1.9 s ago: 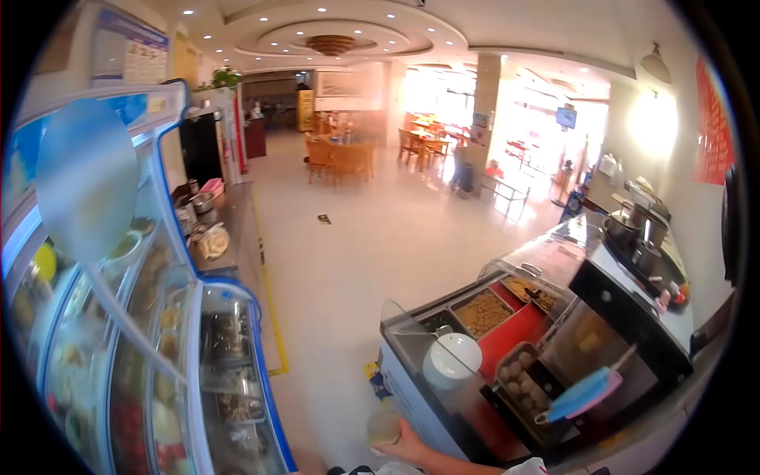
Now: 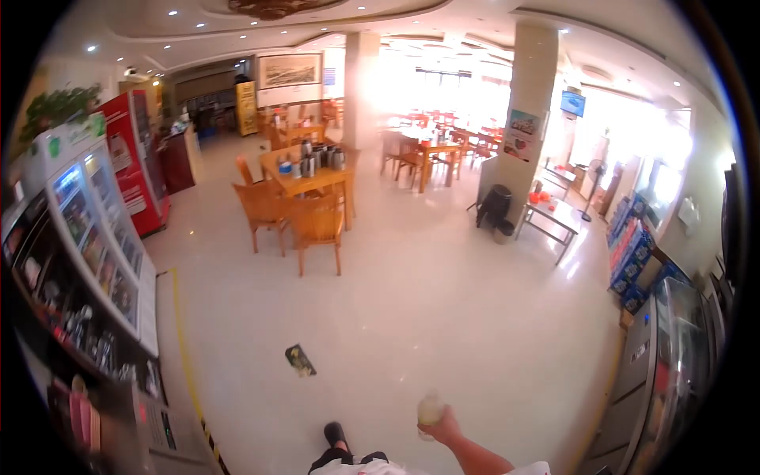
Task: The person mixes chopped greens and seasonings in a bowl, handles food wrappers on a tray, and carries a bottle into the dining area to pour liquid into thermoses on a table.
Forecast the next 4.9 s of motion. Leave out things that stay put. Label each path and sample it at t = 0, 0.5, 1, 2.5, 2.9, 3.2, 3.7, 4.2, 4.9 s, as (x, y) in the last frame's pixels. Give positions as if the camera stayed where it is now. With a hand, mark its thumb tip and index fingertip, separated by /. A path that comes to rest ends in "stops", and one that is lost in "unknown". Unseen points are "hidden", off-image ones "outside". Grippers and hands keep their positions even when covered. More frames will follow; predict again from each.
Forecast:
clear bottle with pale green contents: hidden (452, 347) hidden (411, 170) (409, 168) (396, 155) (376, 137) stops
steel thermos with black lid and red lever: (338, 158) (338, 158) (338, 158) (339, 151) (338, 152) (337, 147) (360, 139) (369, 130) (370, 126)

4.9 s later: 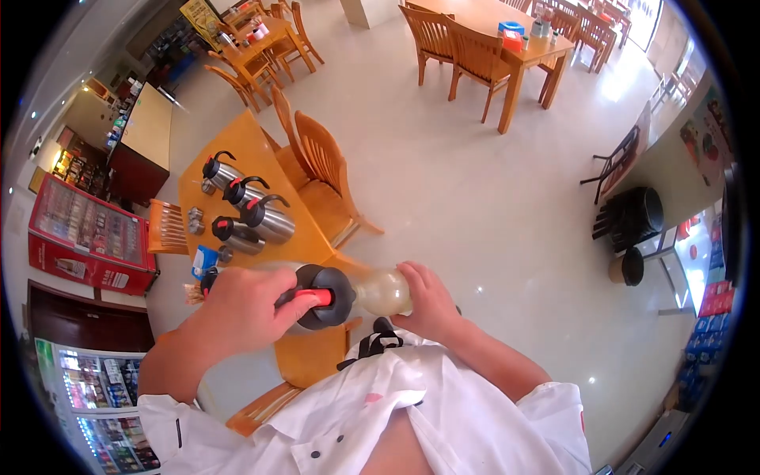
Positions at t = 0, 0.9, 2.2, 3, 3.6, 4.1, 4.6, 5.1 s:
clear bottle with pale green contents: (384, 292) (372, 305) (357, 317) (351, 319) (334, 308) (341, 313) (339, 310) (337, 304)
steel thermos with black lid and red lever: (303, 296) (271, 295) (131, 361) (162, 343) (157, 316) (144, 326) (140, 312) (161, 289)
left hand: (315, 302)/(286, 298) (324, 319)/(288, 308) (307, 328)/(273, 312) (288, 328)/(271, 311) (276, 313)/(252, 299) (292, 322)/(263, 308) (270, 316)/(265, 302) (279, 303)/(266, 294)
right hand: (397, 315)/(401, 267) (380, 331)/(390, 280) (353, 347)/(362, 298) (347, 351)/(356, 293) (334, 338)/(346, 287) (335, 343)/(351, 291) (330, 340)/(346, 292) (334, 334)/(345, 280)

